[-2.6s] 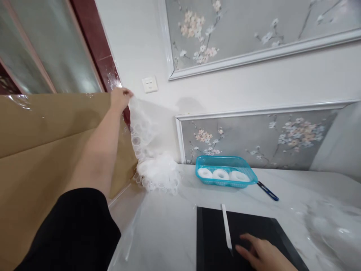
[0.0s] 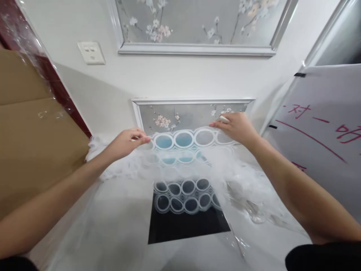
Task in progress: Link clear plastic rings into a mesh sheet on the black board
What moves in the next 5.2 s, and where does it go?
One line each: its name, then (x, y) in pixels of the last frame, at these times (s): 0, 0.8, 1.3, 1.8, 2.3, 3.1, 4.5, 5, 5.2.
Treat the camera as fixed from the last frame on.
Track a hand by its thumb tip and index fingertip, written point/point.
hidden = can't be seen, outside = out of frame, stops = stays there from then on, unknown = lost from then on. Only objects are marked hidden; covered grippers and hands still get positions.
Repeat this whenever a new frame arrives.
translucent ring-patterned plastic sheet: (187, 172) (185, 206) (185, 199) (185, 201) (188, 205) (187, 215) (187, 206) (187, 204) (186, 202)
white-handled craft knife: hidden (213, 190) (207, 162) (211, 184) (224, 202) (228, 217) (208, 155) (208, 161) (211, 157)
left hand: (153, 138)/(148, 145) (157, 202)/(155, 204) (158, 168)/(156, 171) (157, 198)/(155, 193) (153, 210)/(152, 211) (154, 260)/(155, 256) (149, 162)/(148, 162) (159, 162)/(157, 161) (157, 160)/(156, 160)

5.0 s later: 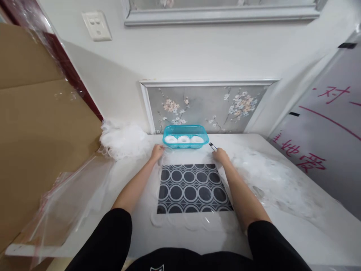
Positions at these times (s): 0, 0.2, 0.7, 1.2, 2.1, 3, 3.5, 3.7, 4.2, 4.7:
white-handled craft knife: (214, 148) (218, 143) (215, 139) (205, 166) (180, 208) (183, 227) (183, 224) (183, 226) (189, 205) (202, 219)
left hand: (165, 146)/(163, 145) (164, 144)/(162, 144) (163, 144)/(162, 145) (162, 171)/(161, 166) (159, 225)/(154, 210) (160, 227)/(146, 205) (160, 228)/(147, 205) (160, 227)/(147, 205) (159, 228)/(147, 202) (170, 235)/(176, 232)
right hand: (214, 153)/(216, 152) (216, 146)/(218, 146) (212, 143)/(214, 142) (209, 154)/(201, 163) (170, 216)/(170, 219) (170, 225)/(168, 229) (169, 225)/(167, 230) (169, 225)/(167, 229) (177, 192)/(171, 193) (186, 223)/(185, 226)

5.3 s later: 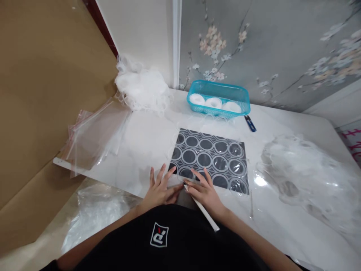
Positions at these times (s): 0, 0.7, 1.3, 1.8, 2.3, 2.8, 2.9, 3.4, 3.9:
white-handled craft knife: (201, 208) (232, 191) (227, 192) (240, 201) (255, 204) (249, 203) (248, 204) (283, 204) (307, 224)
left hand: (174, 190)/(184, 185) (187, 196)/(192, 188) (193, 198)/(201, 187) (191, 195)/(201, 189) (207, 203)/(216, 191) (211, 203)/(218, 189) (211, 202)/(218, 189) (210, 201)/(216, 191) (224, 200)/(220, 191)
right hand: (189, 191)/(186, 192) (211, 185)/(208, 186) (209, 188)/(204, 185) (224, 171)/(220, 173) (230, 193)/(225, 189) (228, 193)/(223, 190) (227, 194)/(221, 190) (255, 179)/(249, 176) (282, 194)/(279, 188)

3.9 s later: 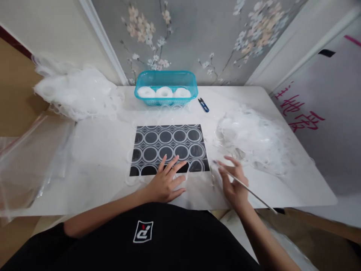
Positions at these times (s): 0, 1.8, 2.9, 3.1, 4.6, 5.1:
white-handled craft knife: (245, 187) (267, 136) (150, 177) (150, 179) (167, 184) (158, 206)
left hand: (186, 189)/(184, 182) (194, 194)/(201, 184) (131, 206)/(131, 195) (131, 205)/(132, 194) (148, 208)/(149, 189) (147, 208)/(149, 190)
right hand: (228, 167)/(225, 163) (245, 137)/(244, 138) (134, 186)/(134, 186) (135, 188)/(134, 186) (152, 188)/(150, 187) (151, 192)/(147, 194)

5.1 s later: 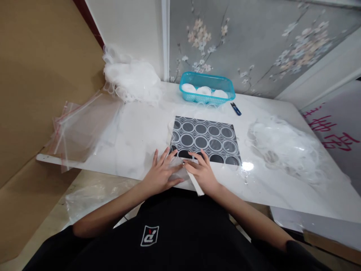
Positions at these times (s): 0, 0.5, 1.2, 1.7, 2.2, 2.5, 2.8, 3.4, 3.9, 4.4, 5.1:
white-handled craft knife: (193, 180) (209, 151) (248, 147) (222, 158) (223, 159) (221, 165) (215, 177) (241, 166) (241, 165) (236, 175) (261, 171)
left hand: (183, 181)/(184, 165) (182, 162)/(185, 162) (183, 167)/(184, 165) (197, 170)/(198, 167) (196, 169)/(199, 166) (197, 169)/(198, 167) (197, 169)/(197, 168) (210, 182)/(215, 167) (211, 181)/(214, 166) (211, 182)/(213, 167) (226, 191)/(225, 173)
right hand: (188, 167)/(183, 168) (191, 157)/(191, 160) (229, 140)/(223, 140) (207, 162)/(204, 164) (207, 162)/(204, 163) (205, 166)/(202, 167) (214, 157)/(208, 159) (223, 165)/(218, 166) (222, 165)/(219, 167) (235, 158)/(228, 158) (240, 166)/(234, 167)

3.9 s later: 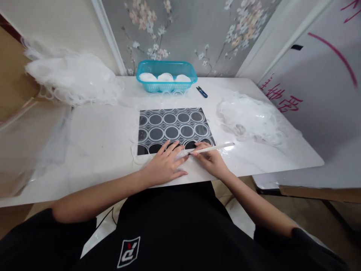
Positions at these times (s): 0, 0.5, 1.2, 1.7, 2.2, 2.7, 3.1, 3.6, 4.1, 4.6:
white-handled craft knife: (212, 148) (209, 160) (231, 148) (228, 152) (292, 91) (197, 50) (194, 61) (201, 75) (216, 68) (211, 45)
bunch of thin white plastic rings: hidden hidden hidden hidden hidden (160, 86) (152, 91) (127, 78) (142, 86) (142, 82)
left hand: (188, 173)/(189, 156) (187, 174)/(188, 158) (203, 179)/(201, 161) (204, 178)/(203, 158) (204, 186)/(205, 160) (151, 87)/(153, 58) (140, 76)/(142, 74) (121, 48)/(117, 48) (147, 109)/(144, 99) (149, 105)/(149, 105)
right hand: (194, 153)/(192, 157) (204, 142)/(198, 144) (211, 150)/(207, 152) (211, 152)/(206, 152) (254, 92)/(247, 95) (173, 62)/(174, 72) (179, 67)/(183, 81) (157, 108)/(152, 110) (166, 101)/(163, 103) (196, 56)/(191, 79)

